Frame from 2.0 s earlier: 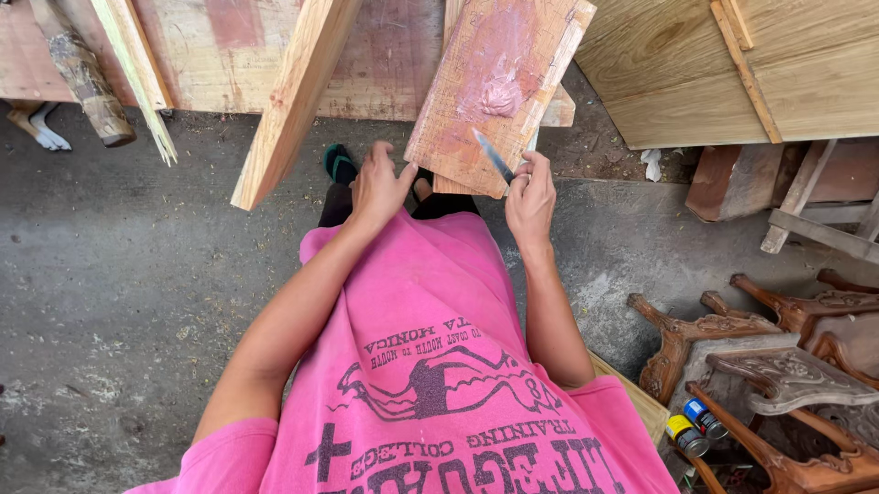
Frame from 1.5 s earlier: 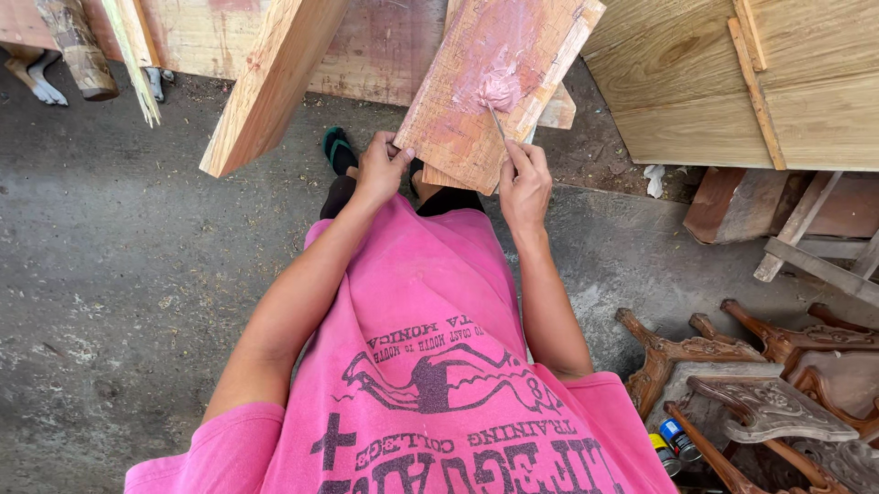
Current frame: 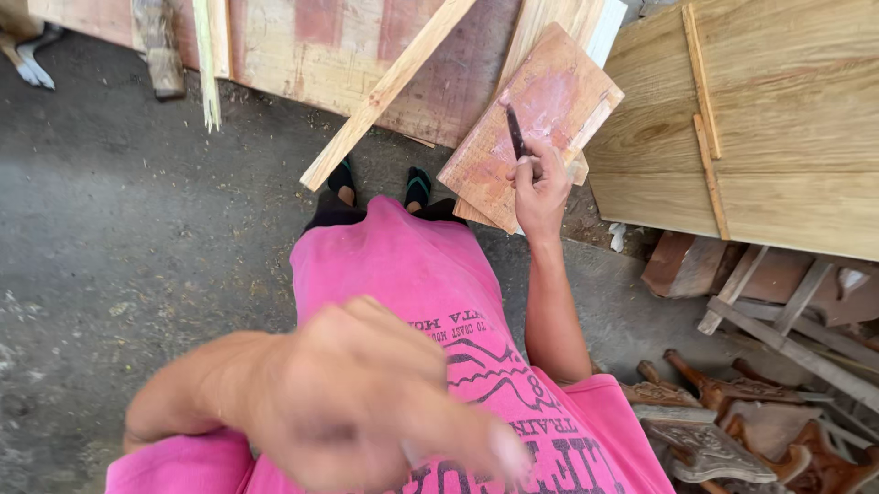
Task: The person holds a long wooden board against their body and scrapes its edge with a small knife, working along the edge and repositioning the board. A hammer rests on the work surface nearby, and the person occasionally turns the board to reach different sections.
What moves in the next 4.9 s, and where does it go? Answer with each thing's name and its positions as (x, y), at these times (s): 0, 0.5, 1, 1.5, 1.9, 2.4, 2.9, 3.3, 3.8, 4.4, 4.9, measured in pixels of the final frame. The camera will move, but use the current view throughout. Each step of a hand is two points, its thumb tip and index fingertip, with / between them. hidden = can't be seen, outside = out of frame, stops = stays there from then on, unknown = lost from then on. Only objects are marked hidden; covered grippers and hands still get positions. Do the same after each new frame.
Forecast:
long pale wooden board with angled ends: (400, 75) (400, 75) (446, 39) (445, 41) (436, 64) (436, 61) stops
small dark-handled knife: (518, 139) (544, 87) outside (624, 31) (598, 14) outside outside outside (582, 3) (554, 57) outside
left hand: (392, 409)/(409, 424) (315, 439)/(329, 429) (382, 127)/(418, 62) (355, 137)/(391, 81) (358, 150)/(405, 90) (358, 143)/(405, 85) (361, 139)/(406, 80) (361, 139)/(409, 79) (370, 136)/(413, 78) stops
right hand: (523, 160)/(522, 143) (546, 115)/(549, 100) outside (623, 65)/(631, 35) (595, 38)/(601, 9) (608, 18)/outside (608, 24)/outside (610, 17)/outside (591, 32)/outside (553, 81)/(553, 58) (592, 28)/outside

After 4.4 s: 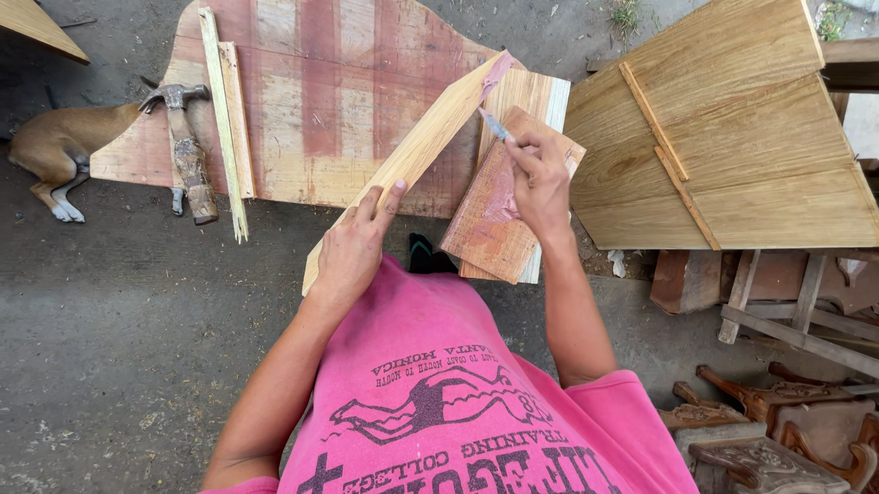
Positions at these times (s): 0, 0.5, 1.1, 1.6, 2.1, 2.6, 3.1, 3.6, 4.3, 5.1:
small dark-handled knife: (507, 139) (522, 91) (493, 125) (500, 128) (527, 106) (485, 146) (473, 177) (464, 174) (490, 148) (533, 122)
left hand: (370, 227)/(398, 177) (374, 229)/(401, 177) (378, 232)/(405, 180) (382, 230)/(409, 178) (387, 230)/(415, 179) (384, 231)/(410, 180) (370, 225)/(400, 173) (369, 228)/(401, 177) (369, 237)/(400, 188) (366, 235)/(399, 184)
right hand: (511, 157)/(506, 140) (531, 113)/(525, 89) (499, 146)/(495, 123) (510, 148)/(503, 126) (534, 124)/(525, 109) (498, 168)/(484, 147) (477, 197)/(469, 176) (487, 193)/(468, 175) (503, 174)/(492, 148) (538, 144)/(530, 126)

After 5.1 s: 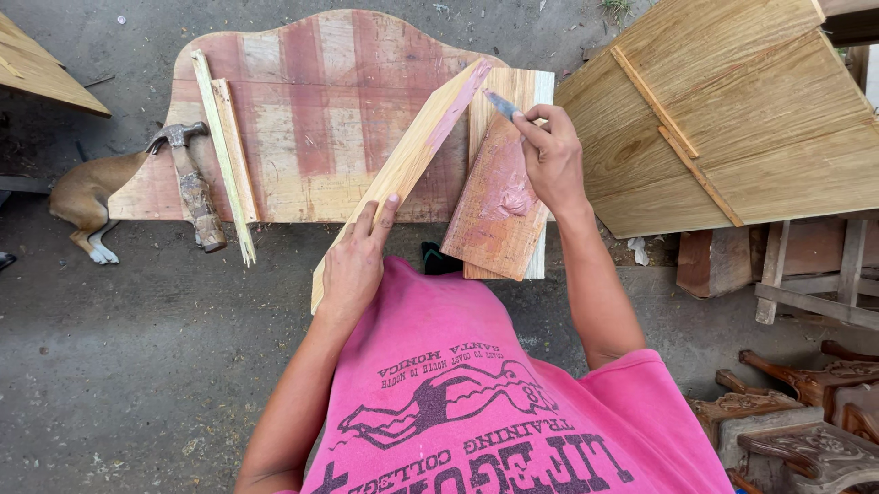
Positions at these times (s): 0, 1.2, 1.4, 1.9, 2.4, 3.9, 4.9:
long pale wooden board with angled ends: (404, 167) (408, 169) (409, 168) (407, 170) (404, 161) (396, 138) (398, 158)
small dark-handled knife: (516, 115) (502, 110) (522, 96) (471, 160) (459, 183) (560, 208) (536, 236)
left hand: (366, 244)/(391, 191) (377, 245)/(400, 193) (379, 244)/(402, 192) (382, 242)/(402, 189) (374, 237)/(396, 183) (360, 219)/(347, 168) (391, 230)/(389, 199)
right hand: (524, 136)/(514, 119) (518, 129)/(506, 111) (534, 114)/(519, 95) (492, 175)/(476, 157) (471, 199)/(459, 179) (555, 226)/(562, 206) (543, 248)/(538, 234)

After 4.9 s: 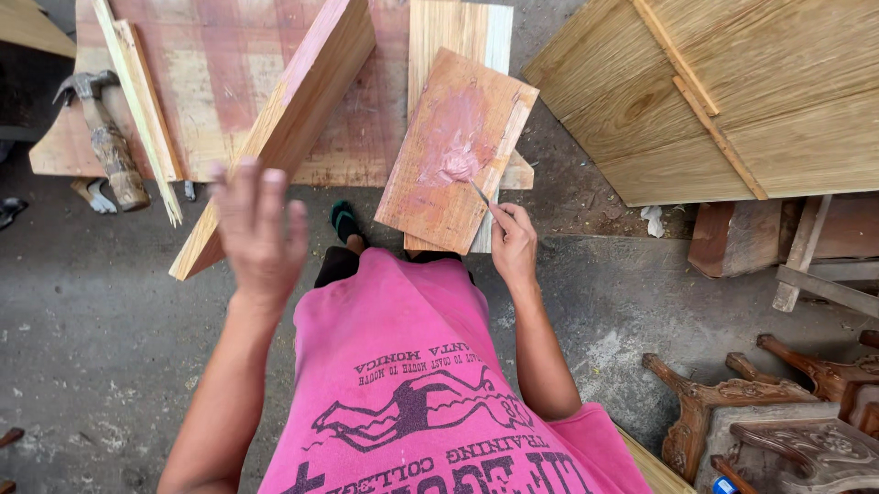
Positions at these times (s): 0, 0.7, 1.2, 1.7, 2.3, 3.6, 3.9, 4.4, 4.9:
long pale wooden board with angled ends: (293, 110) (293, 110) (293, 110) (285, 116) (290, 125) stops
small dark-handled knife: (490, 206) (461, 209) (372, 164) (361, 112) (378, 82) (347, 135) (333, 139) (341, 140) (342, 159)
left hand: (293, 200)/(271, 167) (397, 239)/(378, 185) (243, 276)/(186, 226) (263, 261)/(244, 217) (267, 261)/(251, 218) stops
right hand: (497, 220)/(492, 204) (477, 216)/(470, 205) (389, 179)/(384, 164) (373, 142)/(358, 119) (393, 107)/(381, 83) (365, 161)/(352, 137) (353, 162)/(334, 139) (362, 165)/(341, 139) (355, 187)/(343, 167)

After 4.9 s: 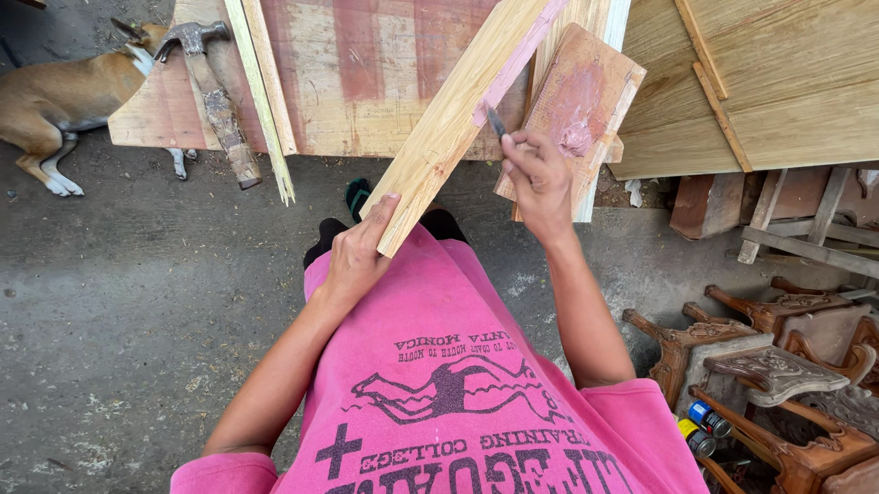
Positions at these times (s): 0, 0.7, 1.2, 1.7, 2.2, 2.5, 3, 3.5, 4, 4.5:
small dark-handled knife: (501, 133) (516, 130) (517, 127) (484, 178) (533, 104) (491, 159) (480, 186) (530, 104) (511, 147) (506, 135)
right hand: (509, 161)/(504, 141) (535, 157)/(519, 129) (529, 154)/(519, 126) (505, 197)/(487, 175) (551, 127)/(538, 100) (514, 183)/(493, 160) (483, 206)/(479, 184) (543, 131)/(538, 105) (530, 170)/(514, 149) (521, 162)/(509, 136)

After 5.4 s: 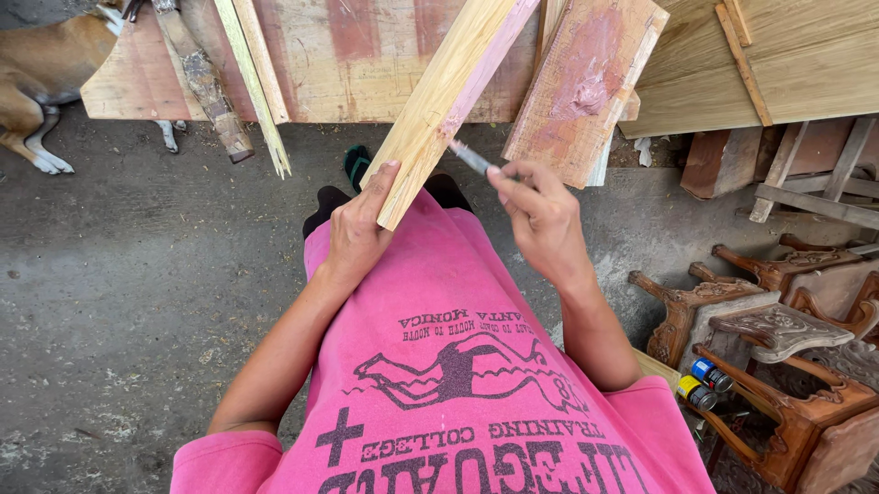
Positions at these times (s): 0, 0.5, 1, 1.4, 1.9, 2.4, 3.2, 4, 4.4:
long pale wooden board with angled ends: (455, 75) (449, 77) (448, 81) (453, 84) (454, 81) (489, 59) (543, 55) stops
small dark-handled knife: (489, 170) (493, 130) (487, 144) (517, 119) (482, 163) (566, 51) (642, 101) (571, 134) (579, 130)
left hand: (393, 206)/(391, 158) (401, 203)/(394, 157) (400, 205)/(394, 160) (395, 205)/(392, 158) (394, 207)/(392, 160) (394, 205)/(385, 160) (380, 229)/(375, 214) (477, 173)/(472, 147) (363, 214)/(347, 219)
right hand: (507, 198)/(492, 173) (511, 155)/(495, 129) (491, 171)/(487, 146) (530, 154)/(525, 129) (499, 191)/(484, 165) (575, 86)/(574, 56) (643, 114)/(646, 86) (574, 148)/(566, 133) (589, 141)/(582, 123)

